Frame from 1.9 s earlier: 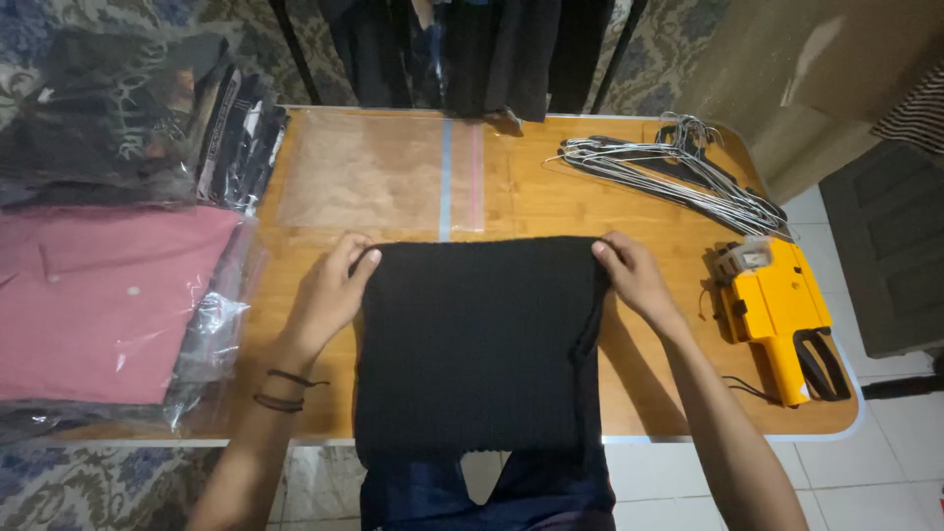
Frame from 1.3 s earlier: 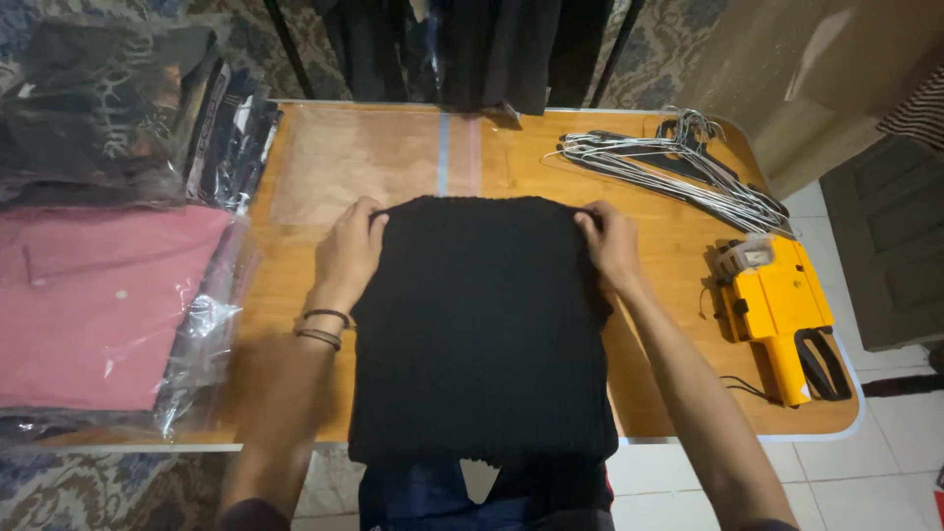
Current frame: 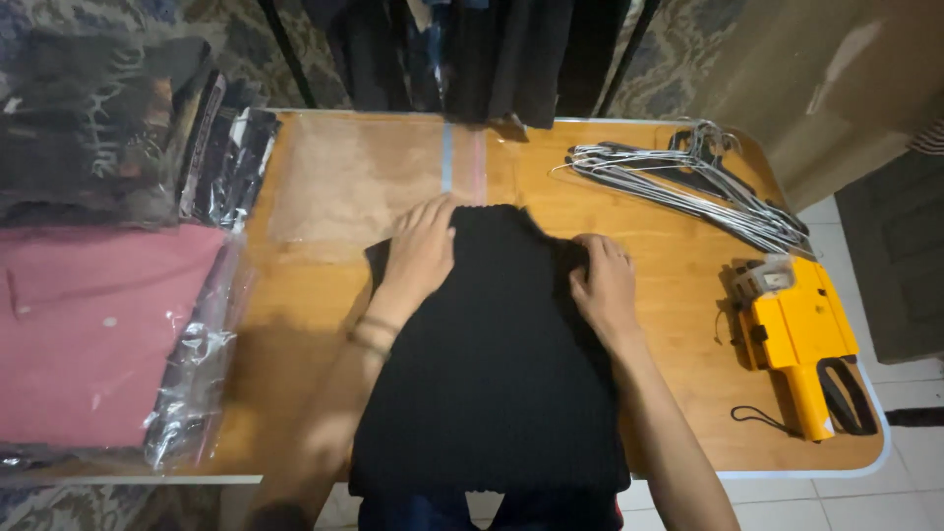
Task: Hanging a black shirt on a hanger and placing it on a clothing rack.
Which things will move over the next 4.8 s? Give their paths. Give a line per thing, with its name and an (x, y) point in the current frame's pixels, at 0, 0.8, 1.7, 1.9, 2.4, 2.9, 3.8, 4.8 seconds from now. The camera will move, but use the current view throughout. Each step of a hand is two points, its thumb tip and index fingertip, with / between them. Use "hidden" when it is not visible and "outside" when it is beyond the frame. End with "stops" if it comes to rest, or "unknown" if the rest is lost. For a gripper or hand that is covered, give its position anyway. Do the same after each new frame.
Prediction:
black sleeveless shirt: (490, 354) (485, 357) (487, 356) (474, 358) (431, 350) (374, 345) (487, 359) (489, 349)
left hand: (451, 232)/(454, 199) (463, 278)/(477, 275) (515, 256)/(504, 260) (492, 252)/(484, 248) (392, 283)/(453, 274) (264, 288)/(289, 291) (394, 268)/(390, 257) (406, 248)/(396, 239)
right hand: (581, 271)/(576, 243) (565, 270)/(582, 242) (557, 266)/(564, 263) (491, 308)/(487, 291) (455, 285)/(441, 244) (485, 344)/(476, 334) (579, 282)/(584, 274) (575, 267)/(583, 262)

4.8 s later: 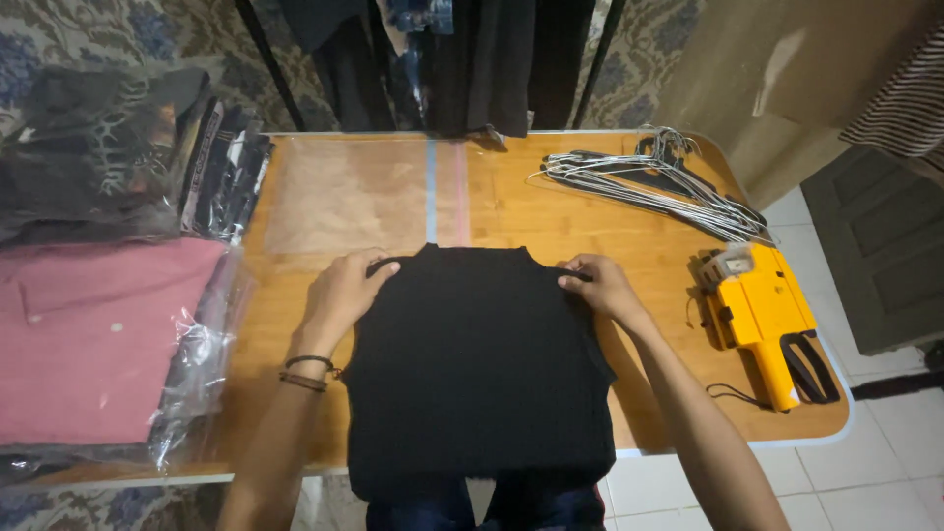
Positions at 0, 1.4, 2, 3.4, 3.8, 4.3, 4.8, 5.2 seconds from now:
left hand: (395, 267)/(386, 259) (452, 279)/(429, 242) (392, 260)/(380, 252) (427, 344)/(415, 298) (427, 380)/(416, 331) (433, 364)/(417, 322) (480, 337)/(470, 298) (521, 335)/(525, 311)
right hand: (560, 281)/(567, 275) (505, 283)/(537, 247) (568, 258)/(580, 254) (500, 336)/(527, 289) (516, 378)/(548, 327) (510, 352)/(545, 309) (663, 357)/(705, 312) (729, 369)/(795, 359)

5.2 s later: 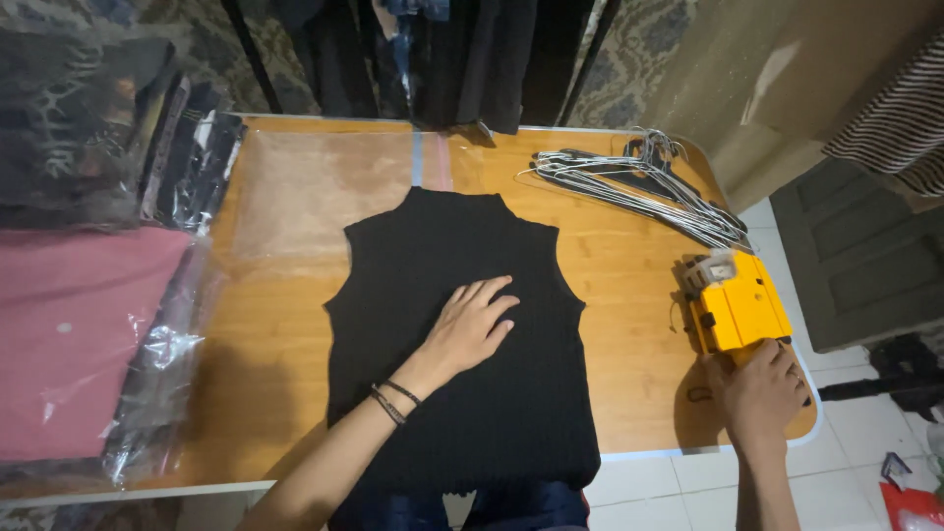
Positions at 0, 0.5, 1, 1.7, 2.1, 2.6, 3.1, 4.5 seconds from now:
yellow price label gun: (743, 320) (741, 314) (500, 273) (472, 267) stops
left hand: (508, 326)/(513, 302) (503, 322)/(508, 307) (425, 269)/(420, 252) (408, 262)/(404, 263) (409, 266)/(404, 266) stops
right hand: (707, 360)/(769, 351) (725, 356)/(770, 357) (547, 310)/(537, 288) (522, 286)/(518, 262) (511, 288)/(515, 265) stops

